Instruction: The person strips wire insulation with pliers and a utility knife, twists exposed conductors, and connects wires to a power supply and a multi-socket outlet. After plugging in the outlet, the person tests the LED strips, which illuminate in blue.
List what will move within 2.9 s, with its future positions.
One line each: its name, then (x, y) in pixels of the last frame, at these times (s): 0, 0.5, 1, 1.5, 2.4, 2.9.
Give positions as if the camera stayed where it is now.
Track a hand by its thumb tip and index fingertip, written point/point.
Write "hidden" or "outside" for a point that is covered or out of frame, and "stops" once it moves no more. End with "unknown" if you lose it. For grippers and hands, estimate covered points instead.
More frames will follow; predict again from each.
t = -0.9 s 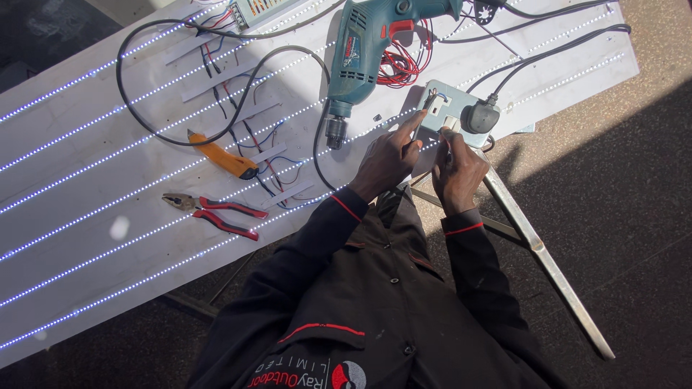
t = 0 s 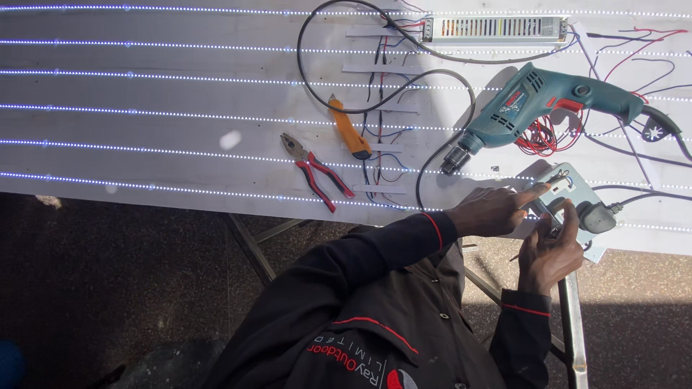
right hand: (548, 214)/(568, 201) (563, 219)/(581, 206) (562, 217)/(570, 209) (556, 222)/(563, 214) (540, 215)/(574, 197) (528, 224)/(564, 202)

